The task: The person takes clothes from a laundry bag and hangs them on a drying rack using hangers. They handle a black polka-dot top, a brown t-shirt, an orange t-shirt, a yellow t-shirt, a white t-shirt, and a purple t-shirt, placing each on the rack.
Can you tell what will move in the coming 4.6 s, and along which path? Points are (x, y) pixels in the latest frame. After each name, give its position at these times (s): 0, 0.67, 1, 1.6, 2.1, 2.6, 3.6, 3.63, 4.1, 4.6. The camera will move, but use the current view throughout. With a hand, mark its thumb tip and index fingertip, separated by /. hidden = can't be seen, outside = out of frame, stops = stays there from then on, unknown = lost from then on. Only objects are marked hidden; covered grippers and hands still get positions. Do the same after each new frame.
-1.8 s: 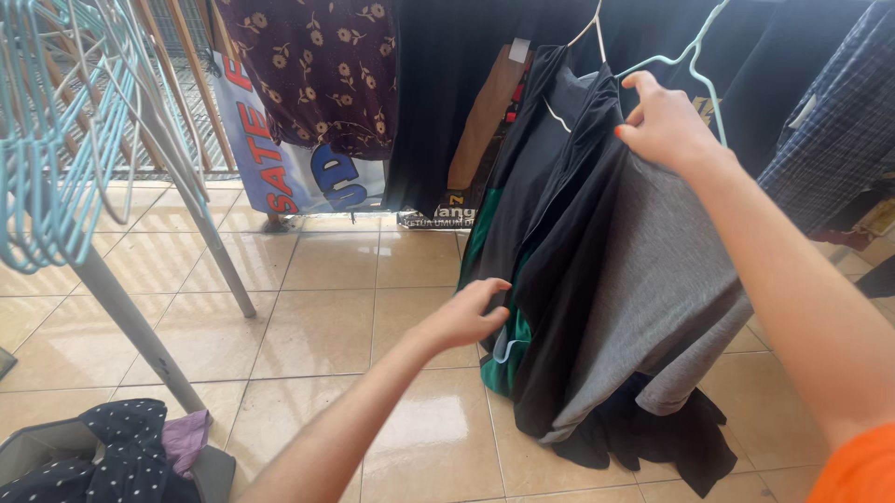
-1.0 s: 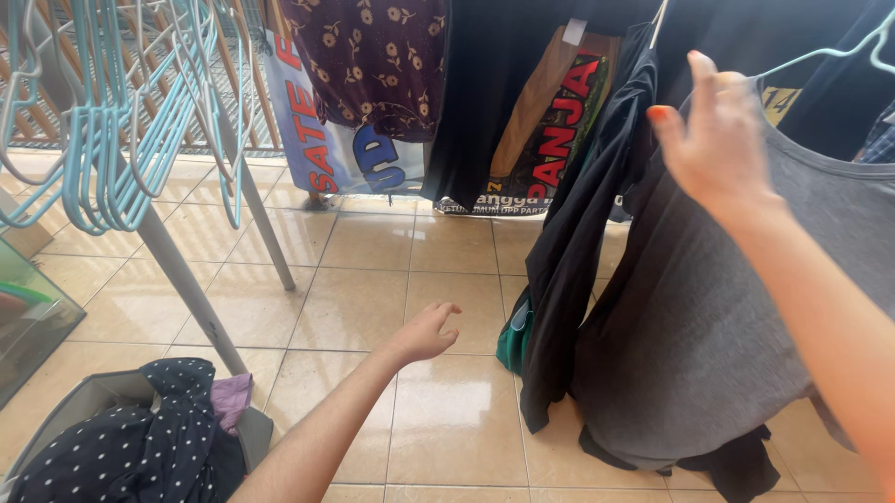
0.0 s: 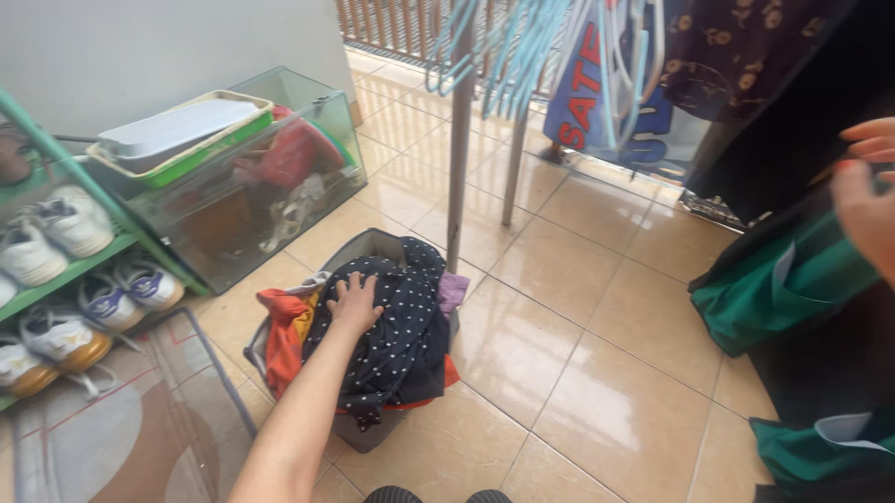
black polka-dot top: (389, 328) (339, 287) (461, 294) (826, 248) (707, 292) (635, 318) (592, 361) (593, 362) (601, 351) (633, 375)
cream wire hanger: hidden hidden hidden hidden hidden hidden (784, 19) (785, 38) (894, 121) (799, 200)
left hand: (381, 312)/(373, 283) (311, 110)/(319, 112) (349, 150)/(342, 143) (610, 202)/(623, 174) (520, 148)/(501, 130) (543, 169)/(529, 163) (637, 168)/(620, 170) (630, 164)/(613, 166) (605, 160)/(594, 154) (614, 195)/(599, 196)
right hand: (839, 166)/(838, 128) (423, 260)/(427, 231) (585, 214)/(581, 178) outside outside (800, 134)/(776, 132) (796, 67)/(811, 31) (807, 85)/(822, 51) (887, 141)/(851, 177) (861, 204)/(850, 178)

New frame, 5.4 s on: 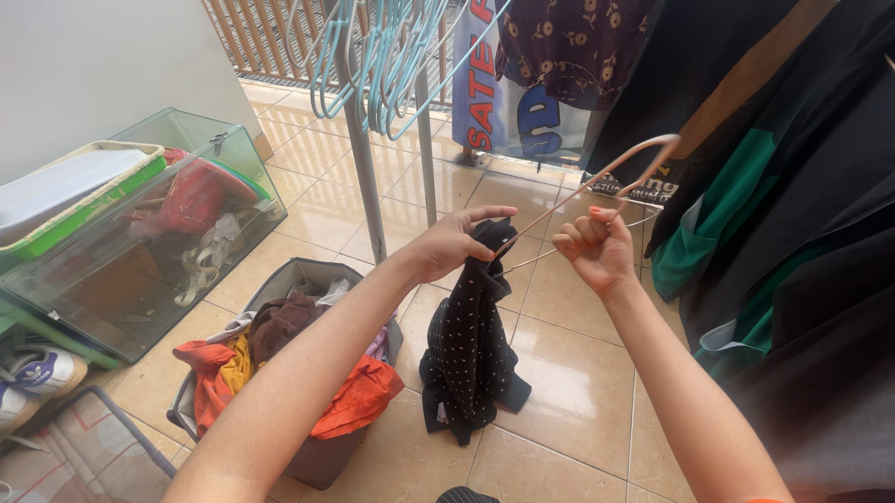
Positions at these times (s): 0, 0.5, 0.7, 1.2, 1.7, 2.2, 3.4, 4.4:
black polka-dot top: (468, 342) (499, 316) (508, 317) (560, 305) (568, 311) (545, 307) (505, 277) (536, 295)
cream wire hanger: (594, 203) (560, 232) (569, 230) (587, 207) (566, 200) (609, 194) (524, 125) (568, 114)
left hand: (489, 258)/(515, 212) (436, 231)/(440, 222) (441, 225)/(434, 224) (498, 221)/(496, 219) (539, 229)/(536, 215) (499, 266)/(504, 234) (422, 208)/(418, 216) (439, 191)/(438, 177)
right hand: (593, 212)/(608, 242) (598, 215)/(616, 236) (610, 209)/(609, 225) (583, 189)/(592, 205) (560, 205)/(570, 229) (597, 177)/(593, 199) (671, 208)/(696, 195) (672, 170)/(665, 174)

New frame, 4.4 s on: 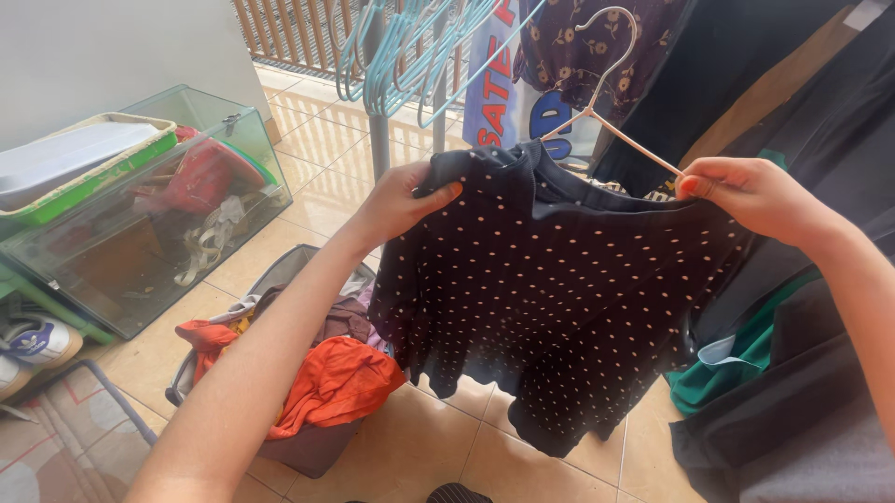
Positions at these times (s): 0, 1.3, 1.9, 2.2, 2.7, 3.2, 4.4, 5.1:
black polka-dot top: (545, 300) (642, 241) (657, 250) (670, 245) (713, 254) (858, 191) (841, 174) (705, 214)
brown t-shirt: (343, 321) (343, 321) (343, 321) (343, 321) (343, 321) (343, 321) (343, 321) (353, 244)
cream wire hanger: (592, 123) (762, 31) (734, 7) (733, 19) (771, 31) outside outside hidden
left hand: (458, 190)/(456, 176) (545, 68)/(548, 59) (509, 64)/(506, 56) (507, 139)/(526, 85) (536, 123)/(539, 65) (539, 157)/(545, 109) (446, 260)/(451, 229) (307, 313)/(317, 293)
right hand: (688, 185)/(680, 189) (808, 190)/(808, 165) (840, 156)/(829, 121) (871, 165)/(852, 125) (880, 173)/(853, 167) outside outside (572, 269)/(570, 255)

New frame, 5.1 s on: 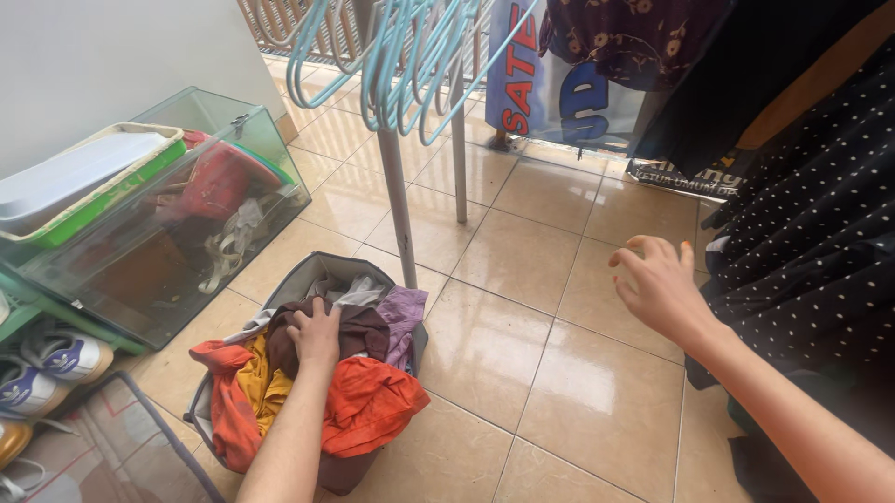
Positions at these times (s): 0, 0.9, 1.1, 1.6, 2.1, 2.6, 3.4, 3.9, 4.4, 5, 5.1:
brown t-shirt: (333, 335) (446, 340) (537, 343) (590, 390) (560, 393) (571, 333) (602, 283) (621, 233) (623, 331) (561, 403) (556, 399)
light blue hanger: hidden hidden hidden hidden hidden hidden hidden hidden hidden (464, 35) (445, 48)
left hand: (328, 328)/(337, 306) (513, 256)/(509, 245) (523, 305)/(549, 318) (537, 279)/(545, 260) (567, 373)/(560, 329) (544, 260)/(523, 241) (488, 137)/(490, 129) (512, 168)/(473, 177) (481, 219)/(504, 209) (530, 330)/(511, 321) (526, 332)/(508, 324)
right hand: (618, 280)/(615, 263) (549, 281)/(542, 249) (632, 257)/(621, 226) (596, 405)/(571, 380) (598, 325)/(583, 287) (606, 317)/(595, 295) (879, 164)/(845, 144) (877, 151)/(855, 169) (684, 173)/(693, 155) outside outside

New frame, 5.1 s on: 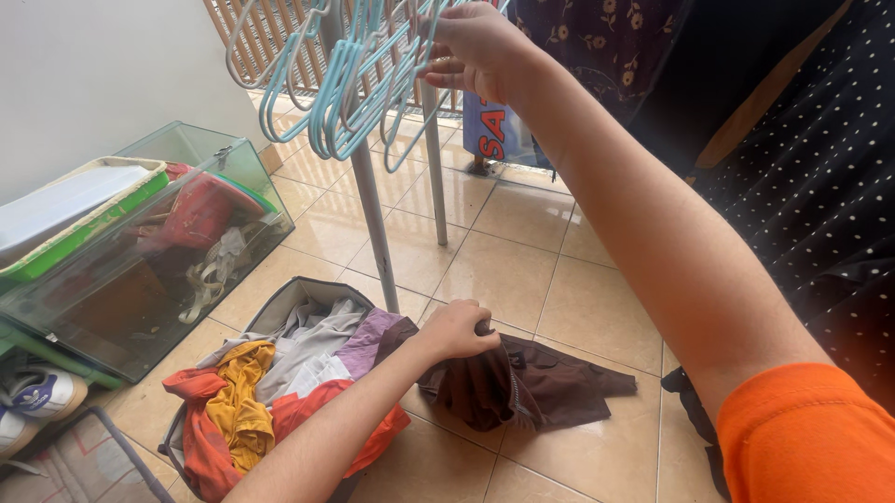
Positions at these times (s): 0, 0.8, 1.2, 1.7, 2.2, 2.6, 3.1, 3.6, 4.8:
brown t-shirt: (503, 377) (505, 386) (500, 387) (493, 386) (503, 374) (509, 376) (509, 361) (493, 353) (507, 352)
light blue hanger: (413, 84) (444, 102) (515, 101) (626, 240) (668, 373) (641, 389) (606, 372) (638, 375) (598, 376)
left hand: (495, 337)/(479, 330) (486, 352)/(475, 346) (479, 350)/(469, 342) (469, 319)/(466, 320) (474, 283)/(473, 289) (496, 284)/(496, 283) (540, 313)/(530, 313) (499, 301)/(491, 300) (564, 318)/(569, 312)
right hand: (424, 16)/(429, 29) (492, 16)/(491, 48) (538, 41)/(533, 79) (652, 234)/(637, 222) (696, 361)/(706, 408) (669, 378)/(689, 435) (594, 339)/(617, 387) (655, 356)/(663, 393) (576, 331)/(596, 366)

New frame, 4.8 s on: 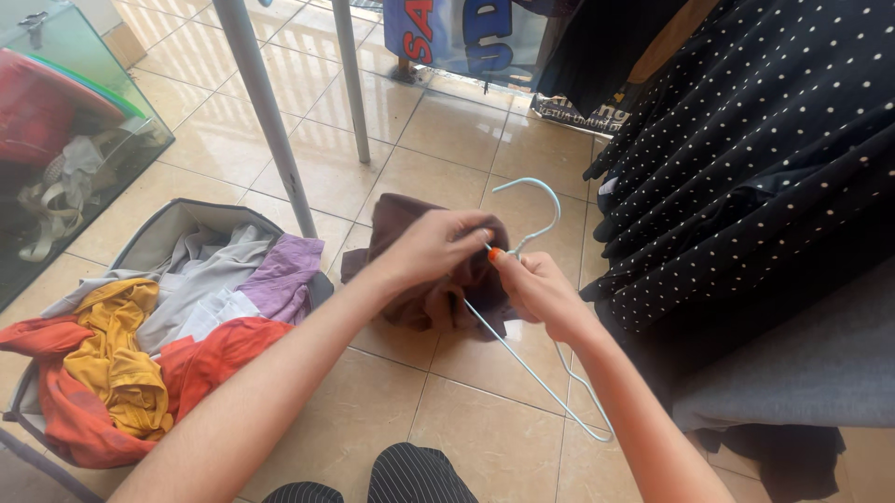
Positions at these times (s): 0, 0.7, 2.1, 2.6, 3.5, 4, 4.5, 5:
brown t-shirt: (427, 279) (438, 264) (458, 258) (467, 242) (479, 208) (520, 160) (553, 97) (549, 113)
light blue hanger: (524, 300) (566, 192) (515, 173) (526, 121) (548, 89) outside outside outside
left hand: (490, 239)/(497, 232) (460, 202)/(472, 181) (444, 187)/(453, 171) (417, 192)/(423, 126) (419, 126)/(430, 111) (401, 80)/(398, 64) outside outside
right hand: (503, 253)/(523, 289) (514, 270)/(513, 260) (578, 206)/(572, 198) (605, 188)/(601, 182) (625, 158)/(620, 148) (696, 79)/(682, 79) outside (788, 23)/(764, 14)

